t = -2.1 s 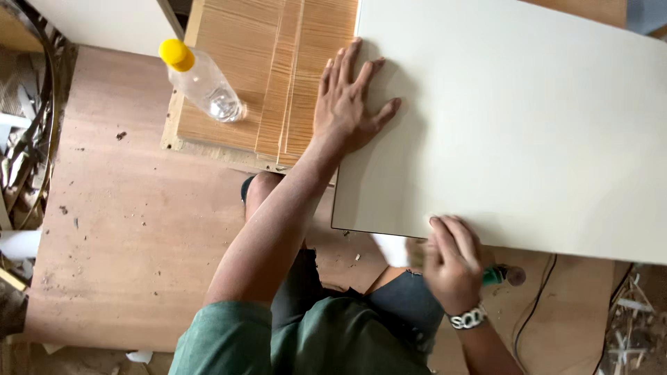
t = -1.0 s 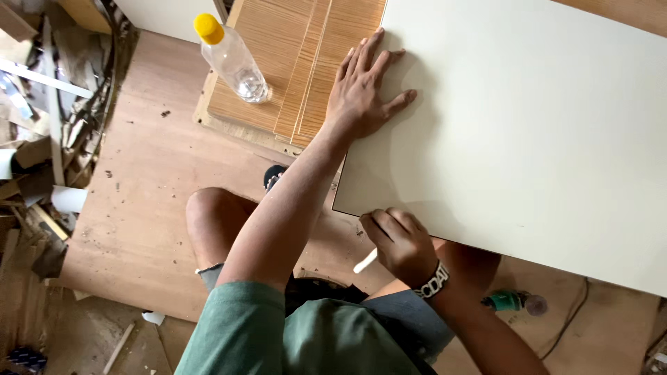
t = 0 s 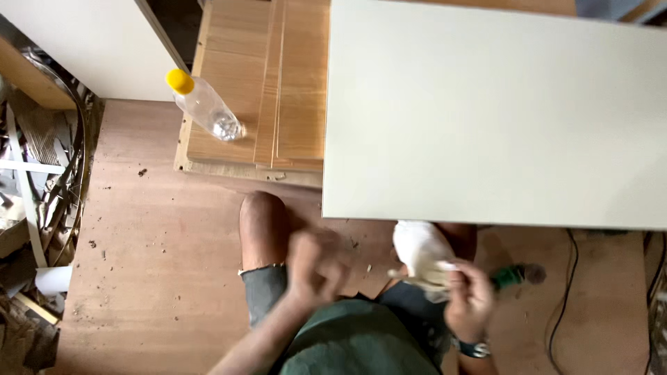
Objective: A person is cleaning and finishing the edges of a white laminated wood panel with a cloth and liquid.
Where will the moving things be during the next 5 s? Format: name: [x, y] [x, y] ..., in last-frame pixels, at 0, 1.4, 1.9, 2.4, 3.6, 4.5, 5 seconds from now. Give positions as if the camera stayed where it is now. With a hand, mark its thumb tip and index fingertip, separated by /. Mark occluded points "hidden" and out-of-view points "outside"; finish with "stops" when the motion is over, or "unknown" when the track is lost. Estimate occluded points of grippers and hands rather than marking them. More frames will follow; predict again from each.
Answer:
clear plastic bottle with yellow cap: [206, 108] [212, 105] [356, 258] [339, 256] [243, 193] [206, 103] [206, 103]
white cloth rag: [425, 258] [387, 267] [400, 268] [412, 272] [401, 285] [353, 256] [370, 253]
left hand: [320, 237]/[307, 231] [233, 116]/[196, 102] [347, 283]/[356, 229] [342, 287]/[363, 237] [275, 209]/[228, 175] [240, 129]/[168, 116] [369, 122]/[360, 89]
right hand: [458, 272]/[459, 265] [418, 256]/[410, 240] [423, 251]/[411, 235] [417, 282]/[417, 280] [414, 262]/[410, 250] [357, 230]/[357, 225] [375, 220]/[373, 223]

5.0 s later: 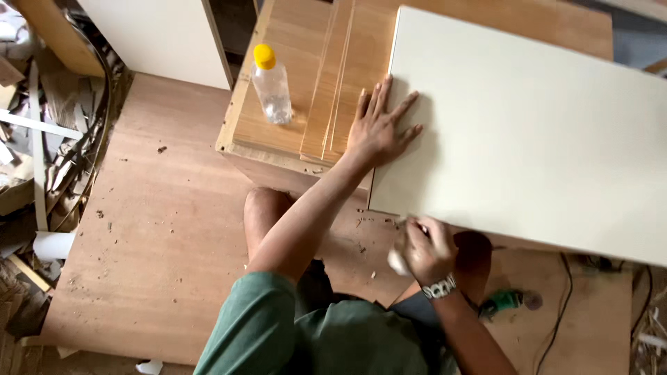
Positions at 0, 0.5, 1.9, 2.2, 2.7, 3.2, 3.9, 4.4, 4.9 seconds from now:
white cloth rag: [402, 253] [383, 234] [373, 233] [359, 229] [370, 227] [382, 237] [374, 228] [358, 228] [366, 226]
right hand: [410, 222]/[408, 225] [374, 222]/[383, 227] [395, 220]/[397, 227] [380, 216]/[383, 226] [386, 220]/[392, 229] [391, 218]/[392, 222] [382, 217]/[387, 230] [370, 215]/[378, 227] [374, 220]/[383, 228]

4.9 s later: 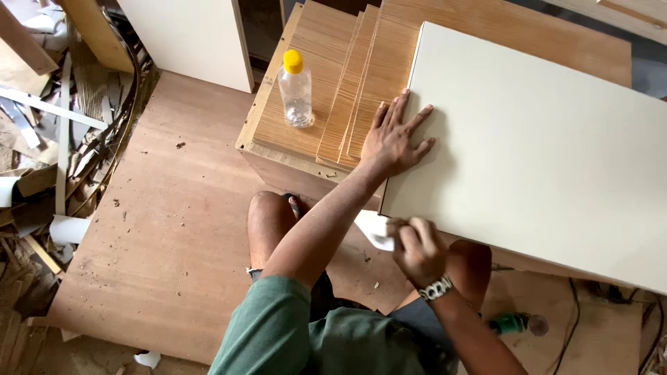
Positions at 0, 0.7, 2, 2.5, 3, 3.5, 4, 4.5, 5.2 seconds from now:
white cloth rag: [379, 230] [368, 228] [383, 267] [398, 303] [398, 311] [398, 304] [414, 238] [385, 232] [376, 233]
left hand: [433, 142]/[430, 107] [431, 143]/[429, 110] [378, 172]/[384, 166] [377, 219]/[372, 214] [357, 226]/[353, 235] [370, 261]/[369, 248] [421, 130]/[417, 102] [419, 136]/[415, 105] [415, 135]/[414, 104]
right hand: [388, 225]/[396, 233] [386, 219]/[388, 235] [409, 257]/[416, 257] [414, 288]/[415, 287] [417, 300]/[411, 302] [415, 291]/[412, 278] [441, 233]/[436, 230] [404, 224]/[411, 230] [396, 220]/[401, 233]

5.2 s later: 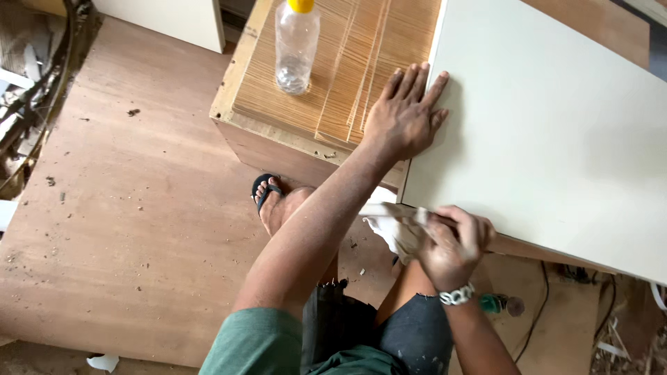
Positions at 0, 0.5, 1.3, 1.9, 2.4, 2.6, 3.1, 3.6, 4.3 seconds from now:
white cloth rag: [397, 225] [399, 226] [392, 222] [389, 220] [386, 224] [380, 220] [383, 220] [379, 217] [441, 300]
left hand: [448, 107]/[446, 68] [447, 110]/[446, 72] [450, 114]/[447, 77] [447, 111]/[444, 76] [448, 108]/[443, 75] [447, 111]/[444, 76] [446, 109]/[443, 72] [446, 112]/[445, 75] [413, 212]/[392, 174]
right hand: [422, 210]/[428, 226] [417, 219]/[435, 221] [427, 217]/[423, 220] [426, 216]/[422, 217] [422, 215]/[421, 215] [415, 212]/[412, 213] [413, 211]/[410, 217] [399, 208]/[400, 219] [491, 294]/[490, 287]

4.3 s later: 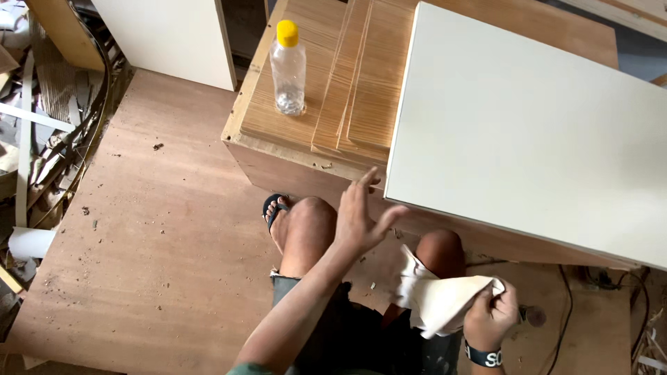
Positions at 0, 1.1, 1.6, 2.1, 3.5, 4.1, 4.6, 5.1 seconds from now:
white cloth rag: [443, 297] [421, 219] [593, 256] [517, 225] hidden [522, 253] [528, 166] [418, 182]
white laminated wood panel: [563, 139] [577, 147] [572, 150] [593, 157] [524, 123] [521, 147] stops
left hand: [398, 203]/[378, 172] [378, 198]/[398, 202] [409, 201]/[419, 209] [414, 180]/[406, 200] [345, 184]/[341, 172] [419, 272]/[409, 262] [290, 168]/[285, 161] [313, 94]/[249, 65]
right hand: [490, 287]/[488, 280] [417, 165]/[422, 158] [617, 238]/[628, 218] [525, 225]/[532, 204] unknown

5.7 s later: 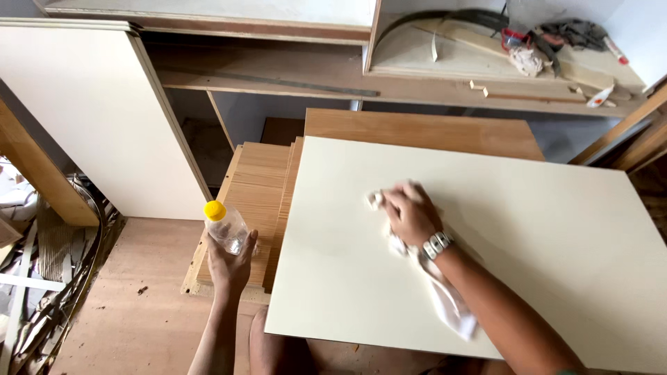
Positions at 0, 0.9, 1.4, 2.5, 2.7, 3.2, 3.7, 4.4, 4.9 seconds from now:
white cloth rag: [422, 264] [415, 264] [411, 259] [418, 251] [419, 251] [415, 240] [418, 350] [511, 344] [376, 327]
left hand: [257, 232]/[217, 226] [254, 255]/[206, 246] [263, 258]/[247, 242] [377, 215]/[373, 191] [380, 216]/[372, 196] [397, 273]/[400, 261] outside outside/[456, 364] [217, 286]/[186, 278]
right hand: [386, 210]/[382, 205] [386, 199]/[376, 194] [382, 199]/[370, 200] [406, 186]/[403, 181] [405, 186]/[402, 181] [404, 182]/[399, 179] [387, 331]/[369, 313] [520, 293]/[515, 270] [392, 321]/[376, 306]

